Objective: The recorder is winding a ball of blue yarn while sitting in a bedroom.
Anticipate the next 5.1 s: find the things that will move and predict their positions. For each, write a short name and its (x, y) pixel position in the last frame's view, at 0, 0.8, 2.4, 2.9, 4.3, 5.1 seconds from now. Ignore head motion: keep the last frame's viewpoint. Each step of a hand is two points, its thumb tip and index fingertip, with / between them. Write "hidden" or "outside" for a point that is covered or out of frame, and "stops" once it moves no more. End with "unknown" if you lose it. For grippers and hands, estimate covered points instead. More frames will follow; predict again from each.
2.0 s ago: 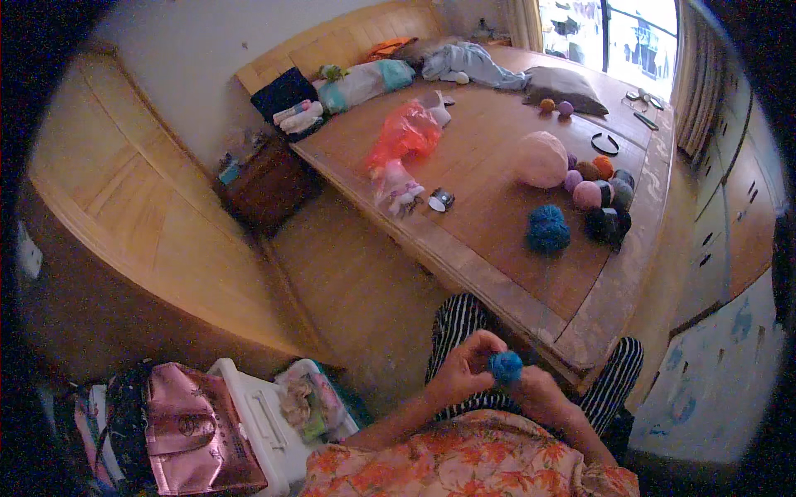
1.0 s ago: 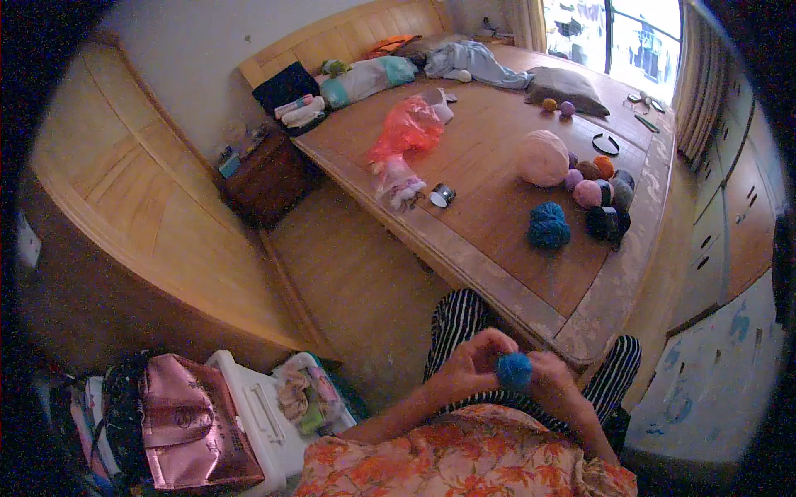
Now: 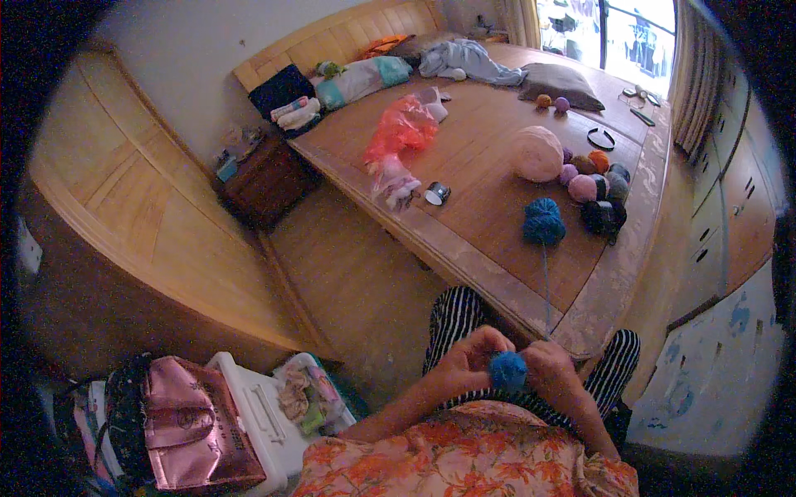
small blue yarn ball: (507, 370) (502, 357) (495, 363) (493, 369) (490, 345) (505, 383)
left hand: (498, 379)/(508, 352) (494, 370)/(498, 346) (489, 378)/(498, 350) (490, 383)/(503, 359) (487, 365)/(486, 336) (494, 395)/(504, 365)
right hand: (516, 373)/(517, 370) (512, 403)/(509, 400) (506, 390)/(506, 386) (505, 389)/(506, 384) (502, 395)/(503, 389) (520, 367)/(519, 360)

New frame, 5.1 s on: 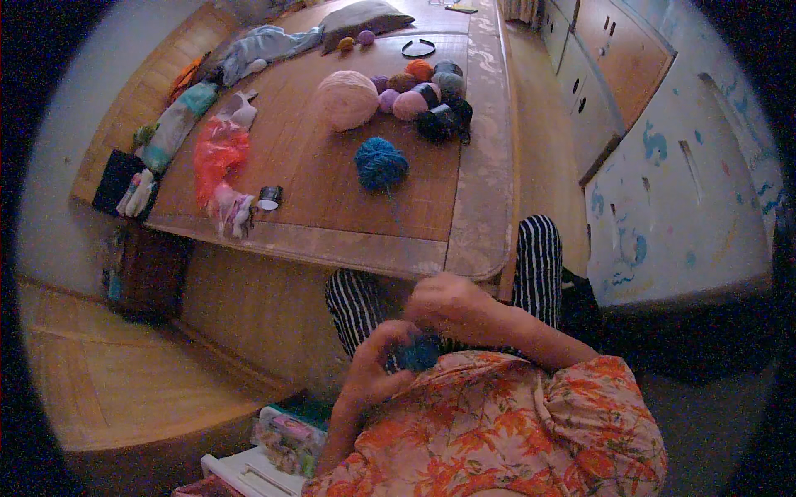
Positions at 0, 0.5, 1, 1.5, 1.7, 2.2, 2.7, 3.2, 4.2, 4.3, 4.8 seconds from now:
small blue yarn ball: (418, 353) (417, 353) (421, 362) (422, 362) (385, 323) (390, 326) (383, 323) (387, 326) (384, 324) (396, 337) (389, 332)
left hand: (415, 370)/(406, 336) (411, 370)/(404, 336) (411, 378)/(400, 338) (413, 374)/(405, 340) (391, 343)/(370, 316) (393, 347)/(375, 312) (389, 344)/(370, 310) (391, 347)/(376, 313) (392, 346)/(367, 315) (399, 354)/(382, 324) (396, 354)/(380, 322)
right hand: (422, 330)/(416, 325) (422, 320)/(420, 315) (419, 334)/(417, 329) (422, 328)/(420, 322) (426, 368)/(425, 361) (427, 373)/(422, 364) (426, 372)/(417, 367) (424, 369)/(424, 364) (429, 375)/(424, 367) (423, 365)/(416, 354) (410, 352)/(409, 346)

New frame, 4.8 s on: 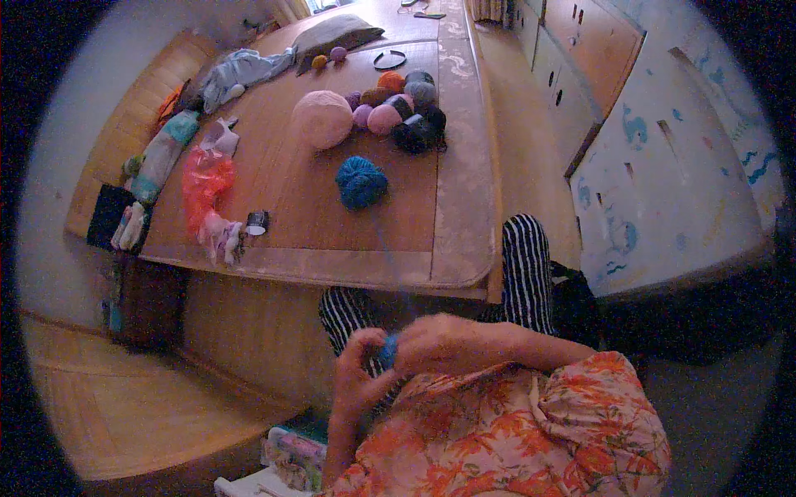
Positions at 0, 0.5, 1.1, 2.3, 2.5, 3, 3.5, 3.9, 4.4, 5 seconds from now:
small blue yarn ball: (389, 350) (387, 349) (411, 363) (380, 353) (388, 345) (387, 344) (382, 344) (369, 336) (374, 342) (385, 341)
left hand: (399, 371)/(380, 342) (395, 365)/(381, 337) (405, 383)/(392, 351) (390, 369)/(371, 335) (391, 363)/(375, 334) (396, 366)/(377, 339) (390, 361)/(371, 339) (383, 359)/(354, 336) (389, 366)/(365, 334) (395, 364)/(370, 338)
right hand: (412, 370)/(410, 364) (413, 367)/(409, 363) (408, 338)/(406, 333) (415, 356)/(412, 351) (418, 381)/(413, 375) (417, 380)/(413, 374) (422, 387)/(415, 380) (423, 380)/(422, 372) (417, 379)/(417, 374) (420, 393)/(418, 387)

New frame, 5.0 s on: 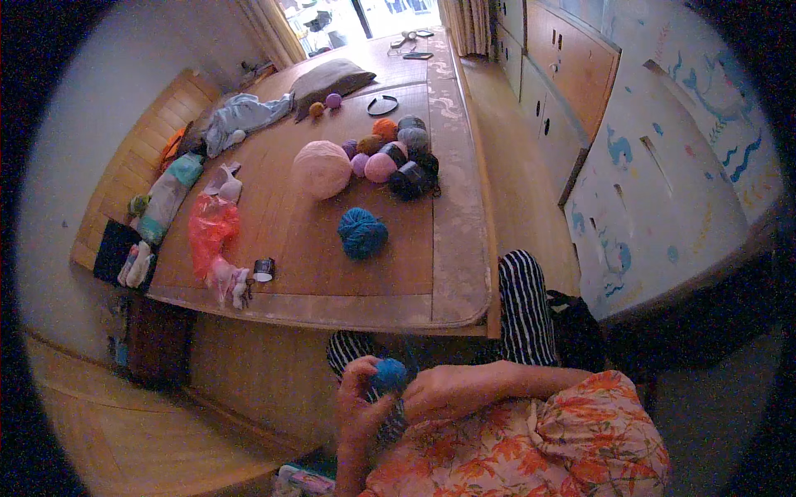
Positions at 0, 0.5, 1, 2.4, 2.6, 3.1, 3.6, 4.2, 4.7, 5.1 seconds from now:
left hand: (400, 397)/(375, 373) (397, 394)/(373, 368) (390, 395)/(366, 366) (395, 397)/(371, 369) (395, 391)/(378, 364) (399, 396)/(377, 370) (400, 394)/(377, 367) (410, 401)/(398, 372) (405, 400)/(389, 372) (395, 387)/(374, 363)
right hand: (426, 422)/(423, 416) (427, 417)/(422, 412) (426, 418)/(424, 411) (419, 392)/(416, 388) (421, 413)/(419, 408) (425, 418)/(419, 414) (424, 415)/(422, 409) (418, 399)/(417, 393) (419, 405)/(416, 399) (428, 412)/(427, 405)

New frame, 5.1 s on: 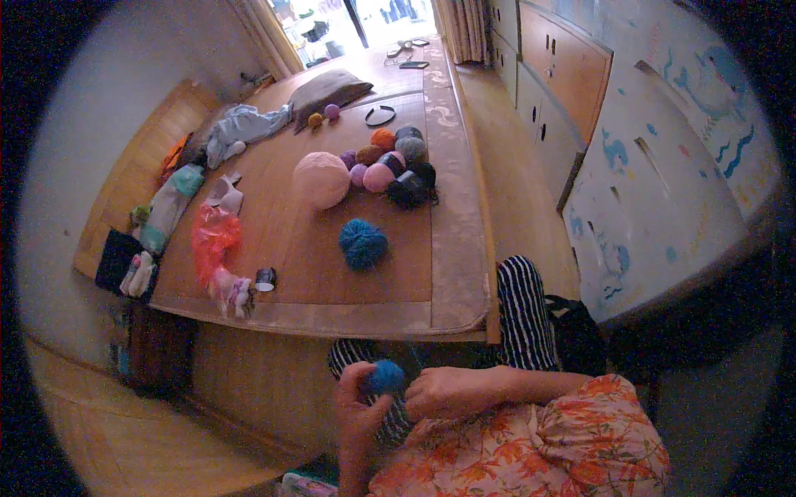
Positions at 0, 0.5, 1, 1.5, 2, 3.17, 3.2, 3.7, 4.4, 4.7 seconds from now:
small blue yarn ball: (384, 378) (383, 380) (373, 374) (369, 377) (376, 378) (390, 388) (393, 397) (391, 386) (400, 404) (391, 386)
left hand: (393, 396)/(371, 372) (394, 398)/(367, 374) (390, 389)/(364, 370) (389, 394)/(360, 371) (389, 397)/(364, 371) (399, 407)/(381, 382) (403, 413)/(388, 386) (402, 406)/(387, 379) (404, 420)/(387, 387) (401, 404)/(385, 374)
right hand: (427, 421)/(426, 413) (425, 415)/(422, 411) (426, 412)/(424, 407) (425, 414)/(420, 407) (423, 412)/(418, 406) (416, 407)/(415, 402) (413, 400)/(412, 396) (417, 403)/(412, 397) (415, 379)/(412, 377) (421, 408)/(416, 406)

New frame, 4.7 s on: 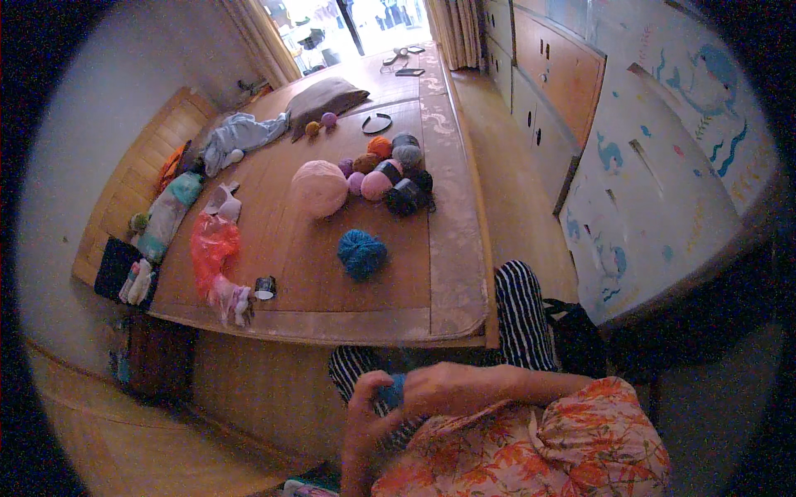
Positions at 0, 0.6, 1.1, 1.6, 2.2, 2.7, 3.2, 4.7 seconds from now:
small blue yarn ball: (393, 390) (414, 409) (410, 411) (391, 389) (414, 410) (413, 411) (403, 407) (393, 394)
left hand: (403, 408)/(386, 379) (413, 419)/(400, 387) (414, 425)/(398, 395) (402, 406)/(384, 382) (409, 428)/(397, 395) (414, 426)/(403, 395) (413, 424)/(401, 394) (404, 413)/(386, 380)
right hand: (423, 411)/(418, 410) (418, 397)/(416, 391) (416, 407)/(413, 398) (417, 408)/(414, 404) (415, 394)/(410, 389) (416, 394)/(414, 388) (421, 401)/(417, 396) (427, 406)/(419, 402)

